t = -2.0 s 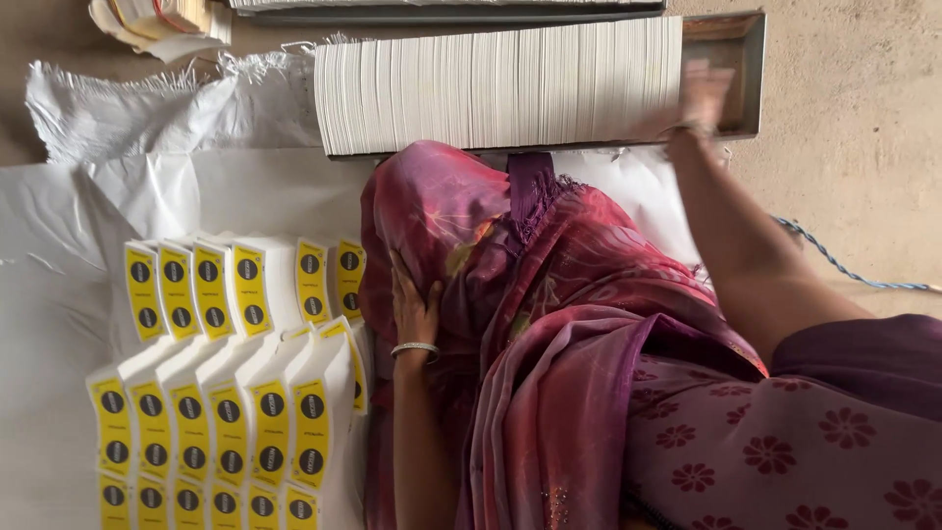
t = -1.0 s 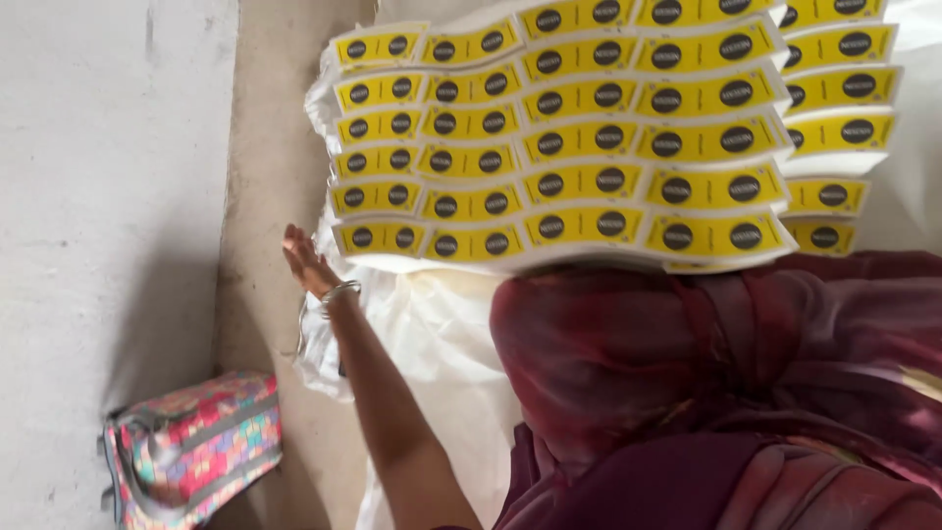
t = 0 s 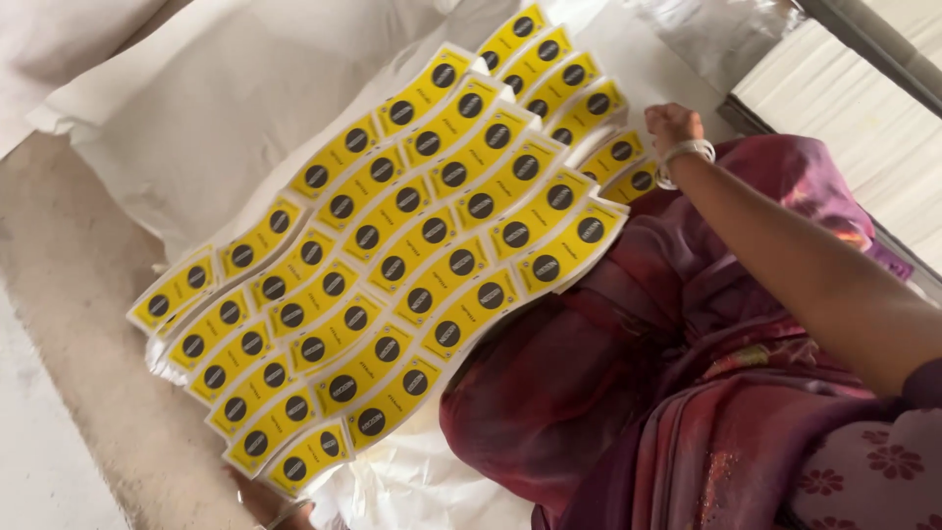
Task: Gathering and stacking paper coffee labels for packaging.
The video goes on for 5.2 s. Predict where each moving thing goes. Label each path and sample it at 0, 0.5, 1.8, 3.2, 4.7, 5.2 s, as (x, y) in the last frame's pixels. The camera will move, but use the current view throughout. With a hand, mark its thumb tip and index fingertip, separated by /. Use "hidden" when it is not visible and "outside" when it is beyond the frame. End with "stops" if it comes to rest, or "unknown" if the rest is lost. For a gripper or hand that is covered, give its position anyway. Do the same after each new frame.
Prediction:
stack of yellow coffee labels: hidden (526, 95) (533, 102) (625, 67) (649, 66) (717, 92)
left hand: (278, 366)/(280, 337) (467, 172)/(475, 146) (517, 123)/(539, 60) (513, 97)/(527, 61) (532, 95)/(546, 50) (527, 107)/(530, 35)
right hand: (648, 110)/(644, 109) (584, 122)/(593, 105) (547, 180)/(554, 148) (598, 87)/(614, 80) (541, 144)/(551, 128) (728, 111)/(737, 104)

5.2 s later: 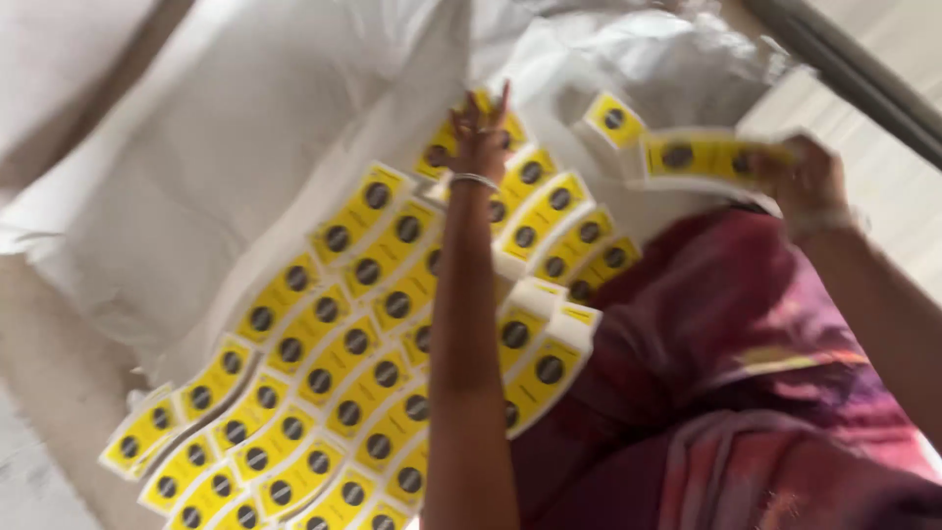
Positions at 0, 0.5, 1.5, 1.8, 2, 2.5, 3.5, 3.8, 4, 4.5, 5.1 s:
stack of yellow coffee labels: (704, 159) (634, 143) (629, 158) (629, 158) (629, 158) (629, 158) (654, 211) (621, 261) (620, 274) (645, 294) (607, 184)
left hand: (511, 167)/(509, 100) (509, 169)/(503, 105) (474, 137)/(452, 135) (475, 158)/(447, 138) (475, 162)/(449, 145) (464, 138)/(438, 113) (550, 202)/(497, 165) (569, 220)/(587, 215) (548, 217)/(557, 218) (612, 239)/(615, 233) (571, 179)/(589, 176)
right hand: (717, 172)/(726, 163) (648, 164)/(668, 159) (498, 158)/(517, 139) (489, 183)/(505, 149) (488, 209)/(504, 177) (505, 175)/(496, 141) (688, 162)/(672, 170) (655, 219)/(624, 211) (640, 268)/(650, 230) (630, 240)/(632, 225) (605, 165)/(621, 151)

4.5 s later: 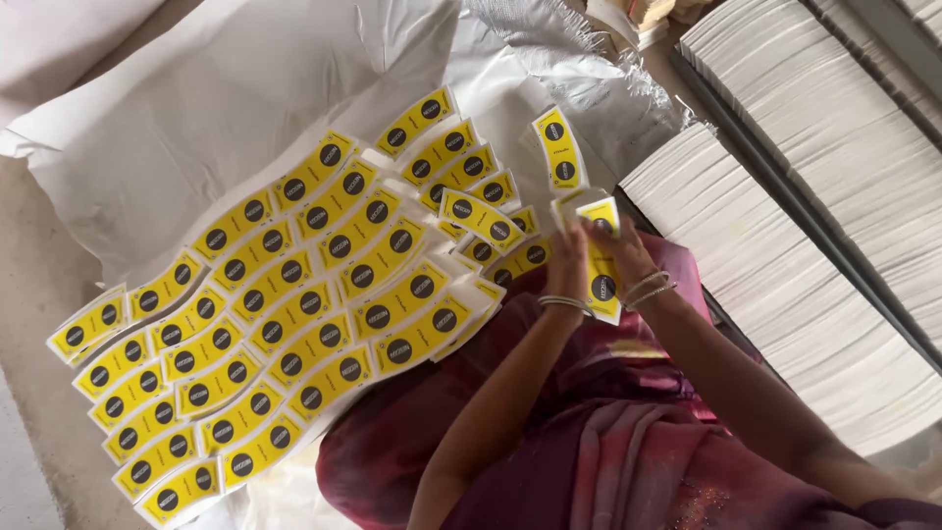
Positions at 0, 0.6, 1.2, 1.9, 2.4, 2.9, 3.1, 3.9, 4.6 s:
stack of yellow coffee labels: (596, 258) (576, 174) (571, 184) (604, 141) (576, 169) (579, 153) (584, 162) (854, 284) (904, 378)
left hand: (573, 218)/(575, 218) (544, 167)/(559, 170) (545, 184)/(566, 194) (568, 342)/(565, 308) (570, 350)/(568, 310) (572, 370)/(572, 321) (581, 370)/(577, 317) (711, 285)/(723, 185) (638, 336)/(658, 283)
right hand: (588, 218)/(592, 209) (574, 164)/(589, 156) (555, 191)/(584, 163) (576, 163)/(548, 128) (581, 196)/(576, 132) (581, 176)/(575, 130) (574, 189)/(577, 127) (786, 304)/(873, 284) (858, 361)/outside

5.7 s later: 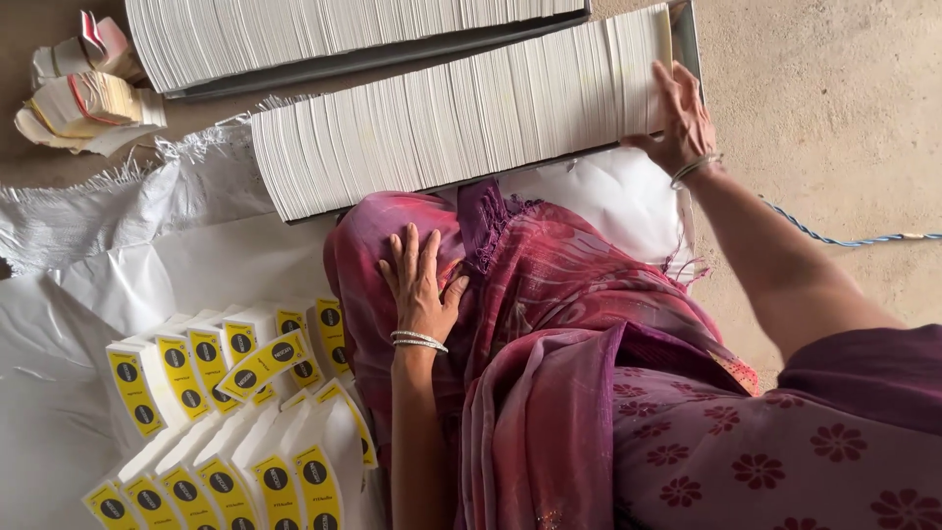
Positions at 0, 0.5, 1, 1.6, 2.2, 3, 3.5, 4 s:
stack of yellow coffee labels: (642, 74) (637, 73) (639, 67) (639, 67) (639, 67) (649, 70) (649, 71) (666, 52)
right hand: (617, 149)/(662, 60) (611, 149)/(640, 57) (630, 147)/(619, 90) (628, 141)/(595, 120) (645, 143)/(613, 93) (662, 72)/(677, 65) (648, 51)/(682, 53) (654, 66)/(706, 44)

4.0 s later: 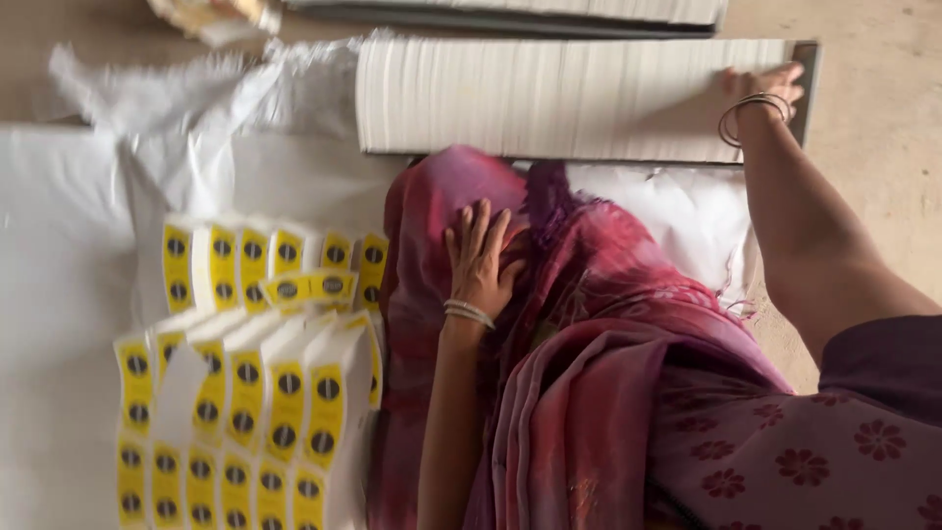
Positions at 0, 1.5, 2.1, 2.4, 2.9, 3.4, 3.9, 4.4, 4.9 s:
thin stack of yellow coffee labels: hidden (215, 316) (190, 345) (173, 349) (247, 327) (311, 214) (338, 200) (314, 213) (399, 272)
left hand: (520, 260)/(504, 208) (102, 523)/(88, 512) (96, 410)/(156, 421) (93, 416)/(154, 425) (114, 430)/(144, 440) (111, 426)/(140, 432) (115, 420)/(145, 423) (111, 410)/(112, 413) (400, 285)/(365, 265)
right hand: (734, 101)/(790, 89) (209, 290)/(201, 280) (219, 340)/(169, 343) (177, 380)/(154, 344) (241, 344)/(232, 317) (299, 227)/(283, 217) (327, 197)/(303, 189) (312, 225)/(296, 215) (397, 264)/(368, 255)

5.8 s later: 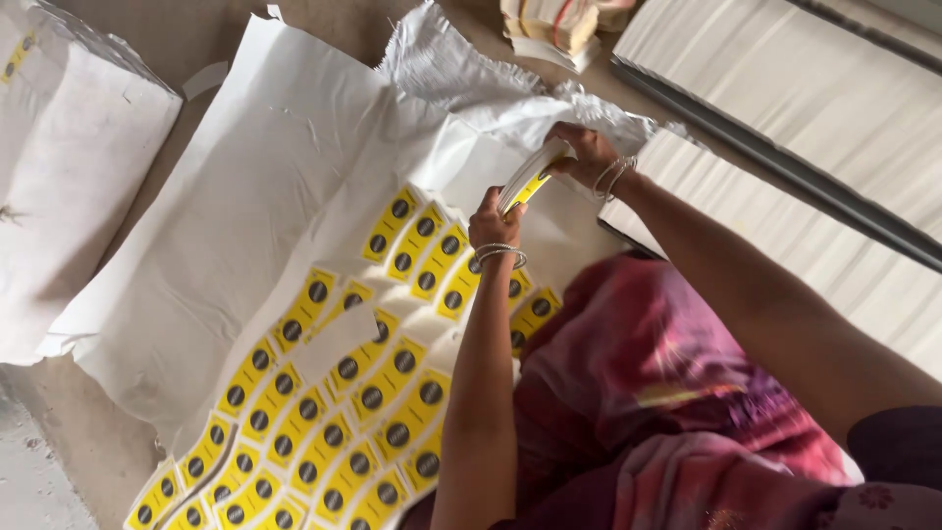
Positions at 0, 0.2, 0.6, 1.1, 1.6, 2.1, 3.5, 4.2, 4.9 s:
thin stack of yellow coffee labels: (533, 177) (522, 185) (530, 179) (520, 184) (525, 175) (567, 181) outside outside hidden
left hand: (523, 204)/(504, 191) (509, 197)/(499, 180) (506, 206)/(504, 180) (507, 208)/(506, 181) (520, 199)/(513, 178) (553, 195)/(535, 157) (673, 292)/(682, 256) (652, 317)/(676, 272) (558, 334)/(563, 316)
right hand: (547, 178)/(545, 142) (539, 184)/(541, 160) (559, 201)/(562, 152) (534, 191)/(532, 139) (529, 188)/(517, 174) (580, 202)/(587, 171) outside (929, 325)/outside (504, 188)/(509, 170)

